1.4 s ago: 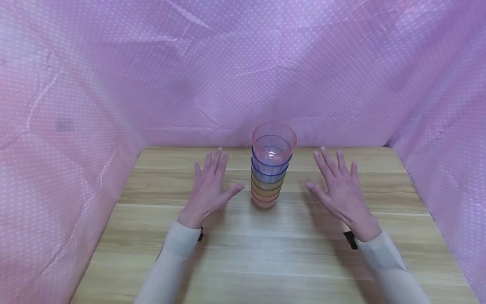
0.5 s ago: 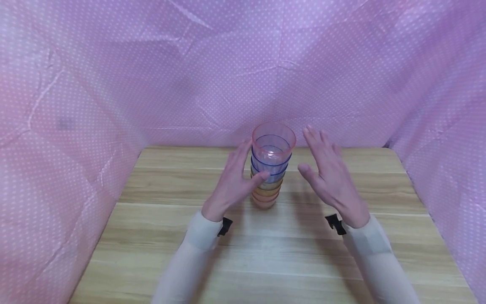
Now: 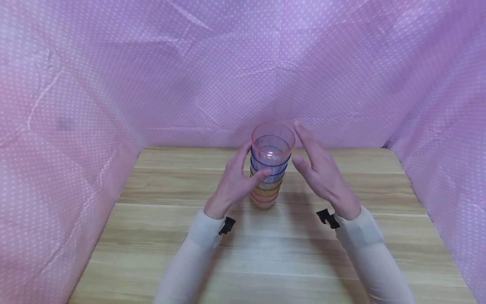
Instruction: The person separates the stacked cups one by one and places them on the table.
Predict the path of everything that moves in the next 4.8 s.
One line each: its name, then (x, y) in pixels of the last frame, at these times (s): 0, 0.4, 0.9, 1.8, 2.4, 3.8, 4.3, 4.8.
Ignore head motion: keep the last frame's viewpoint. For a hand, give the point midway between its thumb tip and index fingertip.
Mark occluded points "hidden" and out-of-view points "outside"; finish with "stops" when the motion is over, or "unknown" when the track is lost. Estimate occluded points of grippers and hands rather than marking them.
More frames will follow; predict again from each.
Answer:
pink translucent plastic cup: (272, 146) (272, 146) (271, 147) (272, 145) (273, 146) (273, 144) (275, 139) (279, 135)
right hand: (294, 139) (287, 136) (281, 137) (275, 142) (274, 144) (274, 141) (278, 135) (283, 129)

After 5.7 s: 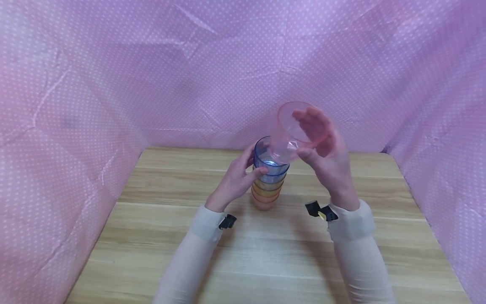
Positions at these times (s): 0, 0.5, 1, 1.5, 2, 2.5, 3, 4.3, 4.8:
pink translucent plastic cup: (298, 132) (322, 134) (345, 140) (341, 147) (332, 157) (325, 169) (322, 178) (317, 190) (316, 190)
right hand: (302, 129) (325, 130) (341, 135) (336, 143) (329, 155) (324, 169) (318, 179) (315, 189) (314, 190)

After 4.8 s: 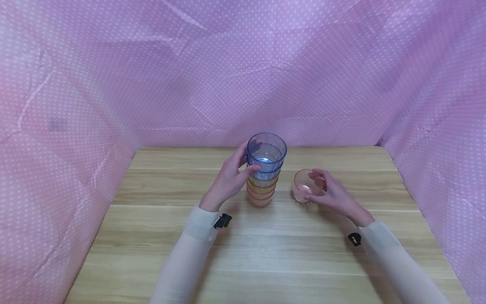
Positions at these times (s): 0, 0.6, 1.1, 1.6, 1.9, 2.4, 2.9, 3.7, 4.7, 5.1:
pink translucent plastic cup: (308, 186) (296, 191) stops
right hand: (309, 186) (313, 175) (311, 160) (287, 153) (278, 152) (273, 150) unknown

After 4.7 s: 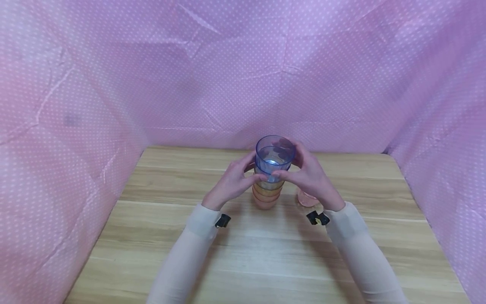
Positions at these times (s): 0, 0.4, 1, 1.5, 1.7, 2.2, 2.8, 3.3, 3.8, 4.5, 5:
blue translucent plastic cup: (274, 157) (274, 155) (274, 156) (275, 156) (275, 155) (275, 154) (277, 152) (279, 151) (283, 148) (290, 146) (300, 145)
right hand: (275, 156) (275, 156) (275, 155) (276, 155) (276, 155) (276, 154) (277, 151) (280, 149) (283, 146) (292, 143) (302, 145)

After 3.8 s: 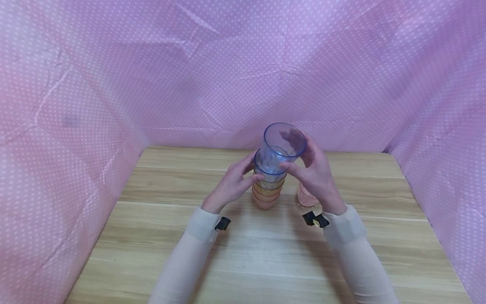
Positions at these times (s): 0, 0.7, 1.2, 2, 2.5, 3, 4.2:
blue translucent plastic cup: (283, 148) (290, 145) (299, 145) (320, 147) (330, 153) (340, 157) (355, 168)
right hand: (282, 146) (291, 143) (301, 144) (323, 147) (334, 153) (343, 158) (358, 170)

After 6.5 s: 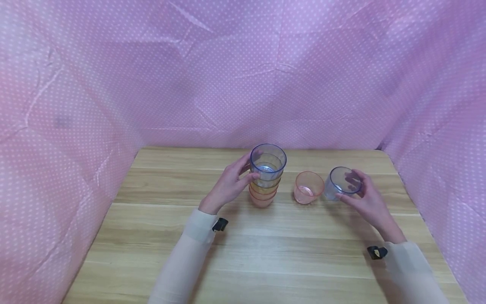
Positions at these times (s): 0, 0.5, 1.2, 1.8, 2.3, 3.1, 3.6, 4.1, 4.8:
right hand: (346, 184) (344, 186) (344, 188) (353, 176) (335, 172) (284, 162) (276, 158) stops

